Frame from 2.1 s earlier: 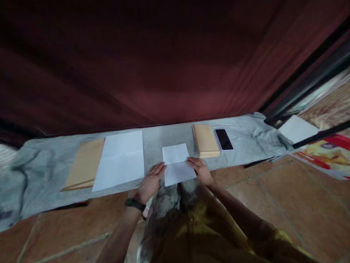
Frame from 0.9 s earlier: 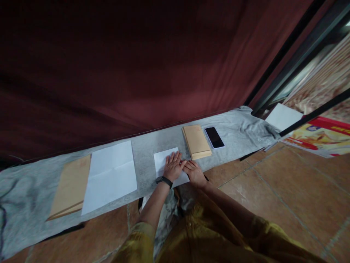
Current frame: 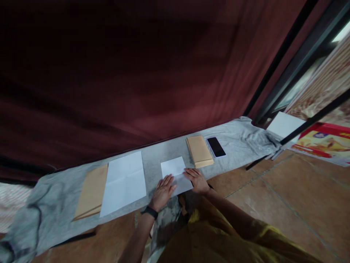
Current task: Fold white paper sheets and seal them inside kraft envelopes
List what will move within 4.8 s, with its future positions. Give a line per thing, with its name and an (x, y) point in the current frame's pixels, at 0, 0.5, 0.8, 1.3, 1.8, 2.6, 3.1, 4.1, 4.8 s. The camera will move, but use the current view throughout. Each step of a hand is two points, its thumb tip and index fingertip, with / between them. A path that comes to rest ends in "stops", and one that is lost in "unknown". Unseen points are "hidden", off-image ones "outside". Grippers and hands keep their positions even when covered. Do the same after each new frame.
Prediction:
folded white paper sheet: (176, 175) (176, 177) (176, 176) (175, 171) stops
left hand: (175, 187)/(175, 179) (162, 198)/(167, 183) (163, 191)/(167, 181) (163, 184)/(166, 182) (164, 179)/(165, 181) stops
right hand: (187, 187)/(183, 175) (191, 181)/(183, 175) (192, 179)/(184, 174) (190, 176)/(185, 173) (187, 173)/(187, 173) stops

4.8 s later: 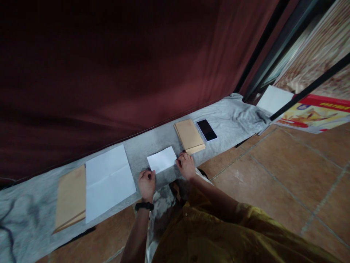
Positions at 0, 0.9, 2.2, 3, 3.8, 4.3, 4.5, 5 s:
left hand: (154, 171)/(153, 176) (154, 171)/(153, 176) (154, 171)/(154, 176) (153, 171)/(150, 169) (161, 179)/(169, 166) (162, 180)/(168, 167) (161, 180)/(167, 168) (156, 174)/(152, 170)

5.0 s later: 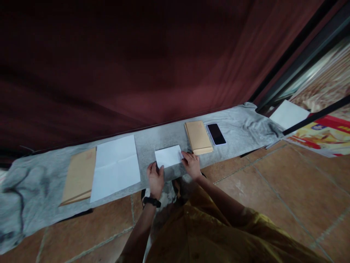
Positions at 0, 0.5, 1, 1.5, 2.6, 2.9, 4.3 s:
folded white paper sheet: (169, 156) (171, 157) (173, 163) (171, 158) stops
left hand: (161, 168)/(158, 163) (161, 168)/(160, 169) (160, 173)/(164, 170) (160, 170)/(161, 171) (163, 167)/(162, 171) (163, 166)/(161, 172) (163, 169)/(164, 170)
right hand: (183, 160)/(181, 154) (184, 161)/(184, 154) (188, 166)/(183, 162) (185, 163)/(183, 160) stops

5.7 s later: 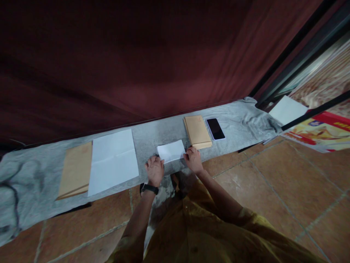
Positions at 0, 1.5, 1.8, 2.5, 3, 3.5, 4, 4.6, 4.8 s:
left hand: (162, 161)/(160, 162) (161, 161)/(159, 162) (161, 161)/(159, 162) (161, 161)/(158, 162) (161, 160)/(158, 162) (161, 161)/(159, 162) (160, 160)/(156, 159) (172, 171)/(169, 161) (171, 173)/(166, 162)
right hand: (185, 155)/(185, 155) (183, 154)/(185, 155) (183, 153)/(185, 155) (183, 153)/(186, 154) (183, 158)/(176, 155) (175, 157)/(175, 154) (173, 157)/(176, 151) (177, 157)/(176, 151) (180, 158)/(176, 151)

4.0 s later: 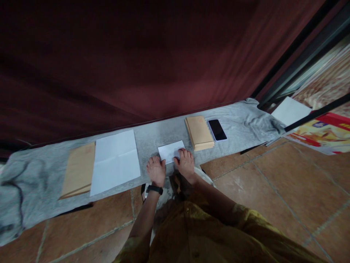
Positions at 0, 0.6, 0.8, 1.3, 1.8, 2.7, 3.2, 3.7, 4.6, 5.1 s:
left hand: (162, 161)/(158, 159) (174, 172)/(171, 162) (172, 173)/(168, 163) (170, 175)/(166, 164) (172, 174)/(166, 164) (177, 162)/(175, 152) (176, 162)/(173, 152) (176, 163)/(173, 152) (171, 169)/(163, 157) (173, 173)/(174, 162)
right hand: (175, 158)/(178, 151) (179, 158)/(178, 152) (182, 158)/(178, 151) (187, 157)/(183, 150) (181, 159)/(177, 151) (177, 157)/(174, 149) (175, 155)/(174, 147) (177, 152)/(177, 144) (179, 154)/(180, 144) (172, 171)/(170, 160)

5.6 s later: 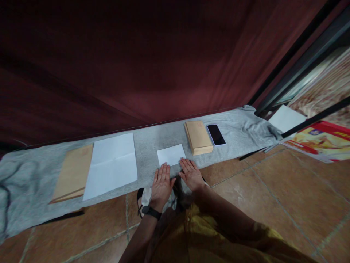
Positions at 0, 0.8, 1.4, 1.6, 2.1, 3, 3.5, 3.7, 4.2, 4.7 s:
left hand: (174, 179)/(169, 166) (179, 175)/(179, 163) (173, 177)/(172, 166) (172, 178)/(171, 166) (166, 174)/(163, 166) (157, 165)/(155, 156) (157, 151)/(158, 142) (157, 150)/(160, 142) (172, 173)/(171, 162) (173, 180)/(171, 167)
right hand: (180, 173)/(179, 162) (182, 171)/(181, 162) (177, 174)/(175, 165) (176, 174)/(173, 165) (185, 170)/(183, 161) (181, 179)/(179, 173) (178, 182)/(173, 182) (179, 180)/(174, 180) (178, 174)/(173, 165) (174, 176)/(171, 166)

